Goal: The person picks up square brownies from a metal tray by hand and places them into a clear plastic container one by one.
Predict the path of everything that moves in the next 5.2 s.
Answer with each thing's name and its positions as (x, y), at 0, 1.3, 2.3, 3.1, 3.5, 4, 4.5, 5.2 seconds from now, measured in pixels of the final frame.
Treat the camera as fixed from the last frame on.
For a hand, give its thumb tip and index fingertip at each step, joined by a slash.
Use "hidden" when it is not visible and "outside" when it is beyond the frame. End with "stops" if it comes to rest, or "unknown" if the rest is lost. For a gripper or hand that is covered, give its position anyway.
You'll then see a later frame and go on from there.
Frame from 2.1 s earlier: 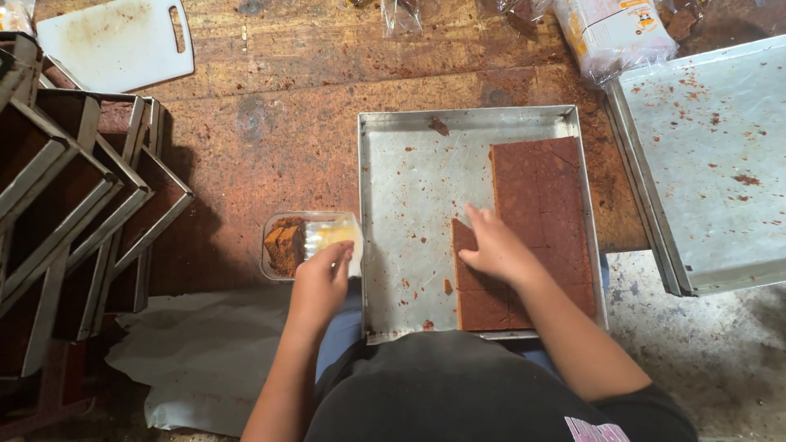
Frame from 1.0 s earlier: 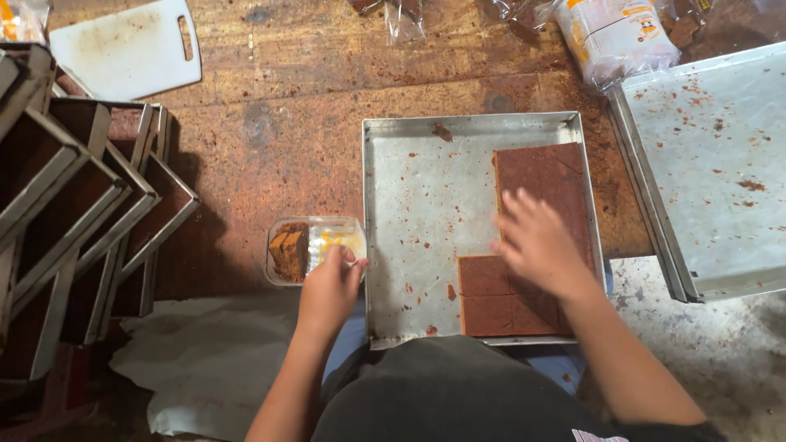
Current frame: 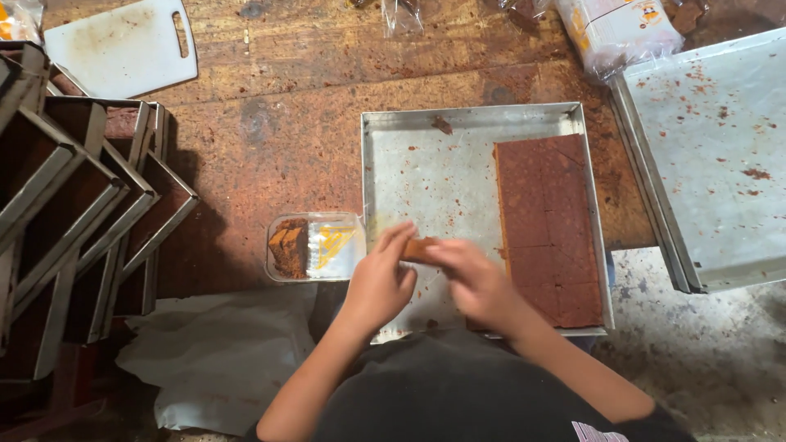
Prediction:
triangular brownie piece: (500, 304) (500, 304) (500, 304) (420, 262) hidden hidden hidden hidden
triangular brownie piece: (480, 320) (480, 320) (480, 320) (480, 320) (480, 320) (437, 256) (422, 247) hidden
clear wrapper with yellow print: hidden hidden hidden hidden (340, 243) (343, 241) (407, 238) hidden
left hand: (405, 274)/(414, 233) (376, 269)/(387, 235) (364, 265)/(358, 240) (408, 270)/(418, 239) (361, 265)/(360, 257) (363, 267)/(379, 245) (410, 281)/(429, 252) (362, 257)/(362, 262)
right hand: (457, 278)/(427, 254) (430, 273)/(405, 253) (527, 226)/(544, 173) (428, 277)/(418, 262) (517, 217)/(525, 178) (451, 266)/(441, 248) (426, 281)/(423, 254) (505, 147)/(528, 147)

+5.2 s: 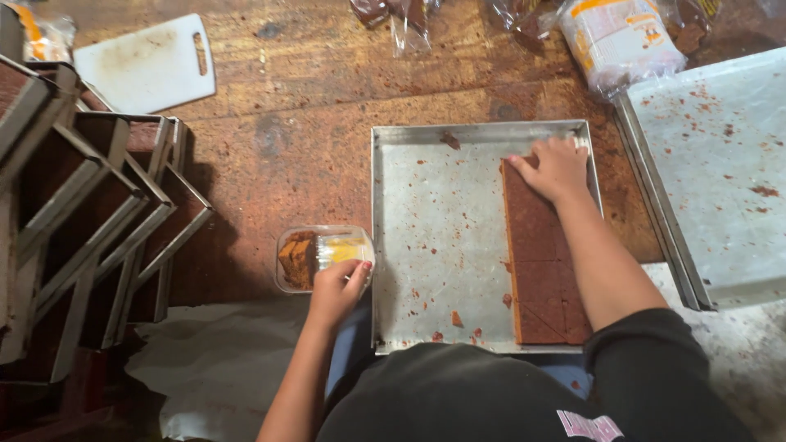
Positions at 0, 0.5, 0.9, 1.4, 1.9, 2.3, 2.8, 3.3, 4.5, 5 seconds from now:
triangular brownie piece: hidden hidden (483, 286) (495, 262) (433, 276) hidden hidden hidden hidden hidden
triangular brownie piece: hidden hidden (466, 303) (466, 303) (466, 303) (466, 303) (437, 256) (409, 241) hidden hidden
triangular brownie piece: hidden hidden (452, 244) (452, 244) (452, 244) (452, 244) (452, 244) (452, 244) (420, 248) hidden
triangular brownie piece: hidden hidden (446, 262) (446, 262) (446, 262) (446, 262) hidden hidden hidden (456, 276)
clear wrapper with yellow print: hidden hidden hidden hidden hidden (345, 249) (362, 256) (414, 238) hidden hidden
left hand: (369, 265)/(369, 270) (362, 262)/(367, 268) (352, 255)/(347, 251) (387, 263)/(384, 256) (416, 289)/(437, 258) (367, 273)/(367, 266) (382, 286)/(393, 258) (430, 296)/(448, 268) (441, 293)/(462, 267) (347, 266)/(349, 261)
right hand: (511, 159)/(534, 159) (406, 237)/(427, 225) (470, 265)/(480, 229) (478, 282)/(477, 245) (435, 293)/(426, 259) (500, 235)/(510, 213) (454, 276)/(445, 257) (432, 265)/(422, 219) (439, 273)/(423, 231) (458, 293)/(450, 243)

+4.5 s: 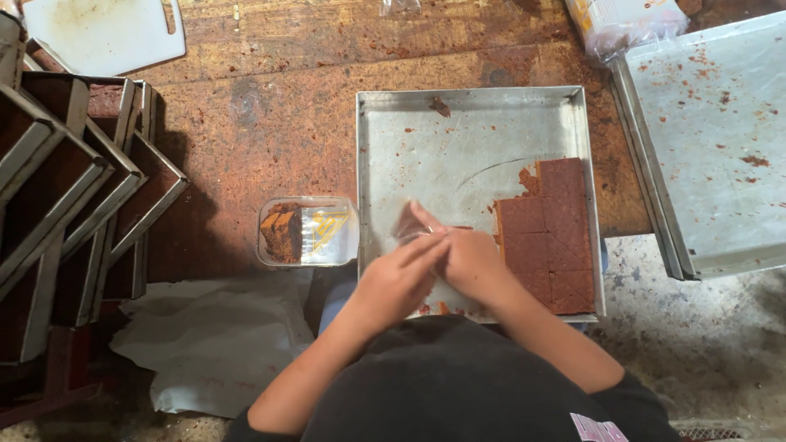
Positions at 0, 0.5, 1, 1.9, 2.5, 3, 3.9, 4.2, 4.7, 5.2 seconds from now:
triangular brownie piece: hidden (448, 250) (383, 218) hidden hidden hidden hidden hidden hidden hidden
triangular brownie piece: (416, 253) (416, 253) (430, 233) (454, 197) (399, 235) (405, 220) hidden hidden hidden hidden
triangular brownie piece: (413, 273) (413, 273) (413, 273) (413, 273) (413, 273) (405, 259) (390, 230) (407, 219) hidden hidden
triangular brownie piece: hidden hidden hidden (554, 175) (554, 175) (554, 175) (554, 175) (554, 175) (556, 179) (523, 153)
clear wrapper with yellow print: hidden hidden hidden (334, 224) (366, 212) (407, 219) hidden hidden hidden hidden
clear wrapper with yellow print: hidden hidden hidden hidden hidden hidden (335, 218) (412, 214) hidden hidden
left hand: (432, 268)/(455, 242) (336, 241)/(338, 237) (410, 240)/(426, 218) (360, 240)/(360, 236) (385, 245)/(395, 207) (420, 278)/(439, 243) (359, 239)/(370, 206) (420, 280)/(444, 258) (347, 237)/(354, 234) (354, 244)/(379, 232)
right hand: (430, 248)/(414, 205) (450, 267)/(442, 217) (425, 250)/(406, 229) (458, 210)/(471, 192) (417, 261)/(397, 239) (421, 248)/(428, 230) (421, 247)/(395, 229) (438, 230)/(421, 210) (571, 187)/(559, 153) (524, 188)/(537, 139)

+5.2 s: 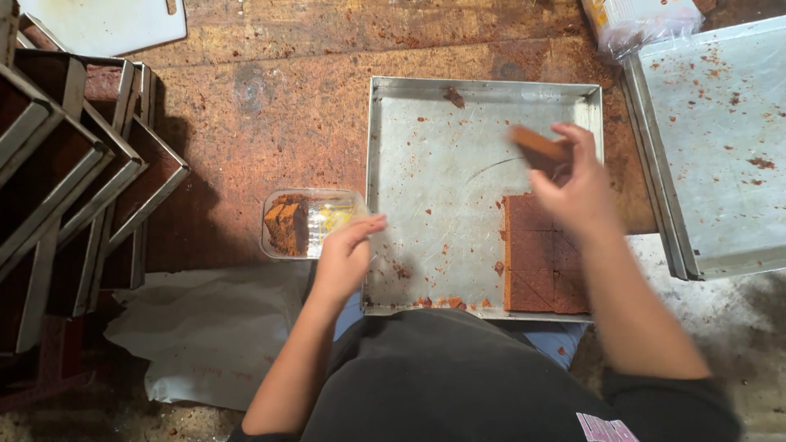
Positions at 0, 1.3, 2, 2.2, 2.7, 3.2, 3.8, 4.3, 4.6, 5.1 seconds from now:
triangular brownie piece: hidden hidden hidden hidden hidden (452, 226) (402, 216) hidden hidden hidden
triangular brownie piece: hidden hidden hidden hidden hidden (435, 237) (433, 240) (432, 242) (450, 207) (446, 222)
square brownie piece: hidden hidden hidden hidden (486, 281) (470, 272) stops
left hand: (360, 238)/(386, 225) (385, 254)/(397, 227) (352, 241)/(352, 234) (355, 244)/(351, 242) (354, 239)/(348, 240) (365, 233)/(354, 232) (414, 262)/(433, 234) (368, 238)/(355, 238) (360, 235)/(350, 229) (356, 255)/(369, 221)
right hand: (536, 185)/(551, 135) (487, 194)/(491, 176) (525, 198)/(535, 176) (522, 206)/(540, 204) (397, 248)/(420, 230) (443, 239)/(457, 223) (422, 227)/(430, 213) (453, 252)/(427, 205) (459, 232)/(461, 210) (446, 242)/(447, 194)

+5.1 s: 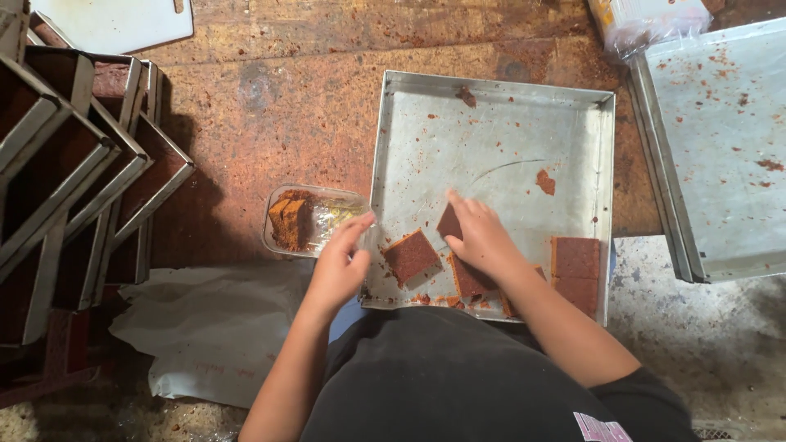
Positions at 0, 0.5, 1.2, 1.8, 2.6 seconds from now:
triangular brownie piece: (450, 222) (404, 217) hidden hidden hidden
triangular brownie piece: (411, 250) (408, 251) (405, 251) (413, 215) hidden
triangular brownie piece: (414, 268) (414, 268) (414, 268) (413, 252) (413, 233)
clear wrapper with yellow print: (351, 219) (399, 209) hidden hidden hidden
left hand: (360, 254)/(373, 220) (418, 259)/(435, 225) (349, 231)/(350, 224) (427, 273)/(449, 245) (360, 241)/(364, 227)
right hand: (449, 242)/(451, 194) (436, 252)/(425, 226) (409, 265)/(411, 237) (432, 227)/(438, 204) (423, 242)/(410, 226)

